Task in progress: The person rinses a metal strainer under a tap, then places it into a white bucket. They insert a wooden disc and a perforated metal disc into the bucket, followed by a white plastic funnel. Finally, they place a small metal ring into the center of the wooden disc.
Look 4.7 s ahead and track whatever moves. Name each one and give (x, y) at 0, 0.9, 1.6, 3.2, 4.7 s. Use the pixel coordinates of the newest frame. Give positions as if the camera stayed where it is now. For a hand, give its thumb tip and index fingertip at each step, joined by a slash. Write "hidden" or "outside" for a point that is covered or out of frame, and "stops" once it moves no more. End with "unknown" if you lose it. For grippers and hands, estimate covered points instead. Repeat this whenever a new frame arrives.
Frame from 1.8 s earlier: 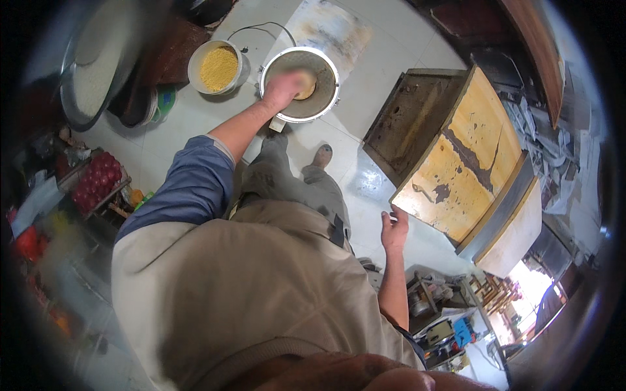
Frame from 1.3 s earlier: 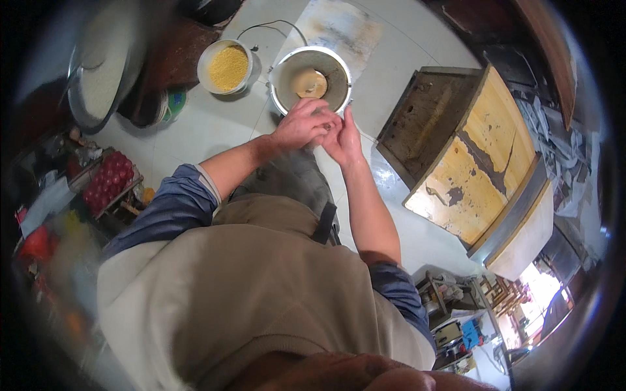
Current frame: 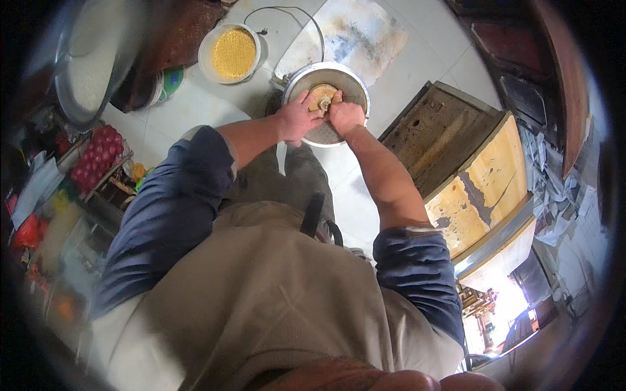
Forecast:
right hand: (334, 111)/(341, 91) (330, 113)/(337, 89) (334, 108)/(338, 93) (325, 109)/(331, 104) (326, 104)/(333, 107)

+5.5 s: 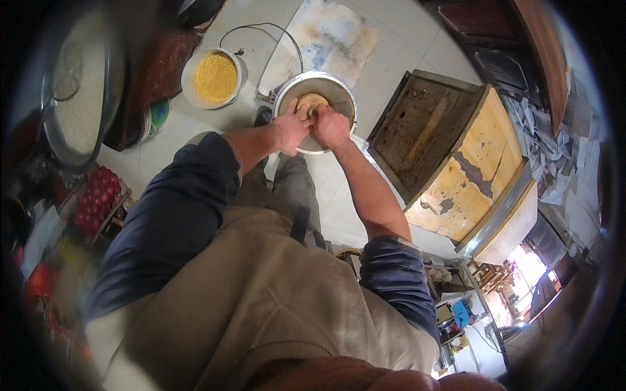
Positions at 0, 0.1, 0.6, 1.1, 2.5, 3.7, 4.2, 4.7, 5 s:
left hand: (292, 153)/(308, 127) (292, 153)/(307, 127) (292, 152)/(308, 127) (284, 146)/(302, 125) (315, 118)/(311, 115) (316, 119)/(312, 116) (311, 118)/(310, 112) (294, 154)/(309, 133) (292, 151)/(312, 125)
right hand: (313, 116)/(320, 114) (315, 115)/(322, 113) (323, 111)/(330, 111) (315, 123)/(321, 97) (319, 115)/(319, 96) (319, 116)/(318, 97) (317, 118)/(317, 98) (408, 196)/(415, 193) (427, 212)/(427, 213)

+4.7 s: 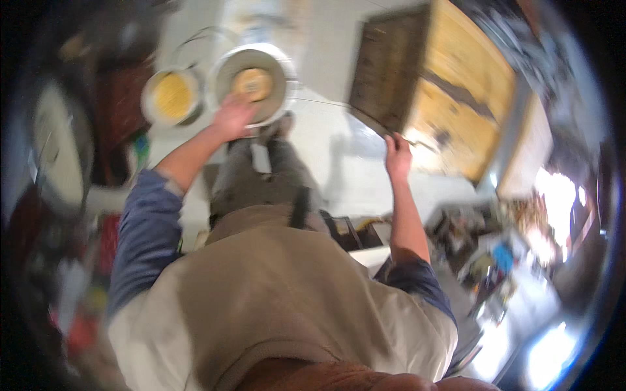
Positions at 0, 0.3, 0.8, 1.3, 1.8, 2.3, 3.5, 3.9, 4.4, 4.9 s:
metal wrench: (422, 146) (419, 144) (414, 136) (261, 83) (261, 78) (269, 91) (265, 85) (262, 91) (262, 81) (259, 91)
left hand: (249, 132)/(255, 107) (246, 130)/(255, 98) (249, 128)/(254, 100) (240, 125)/(249, 98) (239, 125)/(250, 100) (285, 131)/(275, 103) (278, 123)/(268, 100) (275, 119)/(263, 100) (265, 128)/(258, 102) (266, 126)/(254, 104)
right hand: (387, 136)/(395, 132) (423, 151)/(424, 153) (417, 142)/(420, 142) (266, 83)/(272, 81) (264, 72)/(269, 67) (274, 93)/(282, 90) (268, 85)/(275, 83) (264, 94)/(272, 94) (269, 82)/(273, 79) (262, 94)/(272, 98)

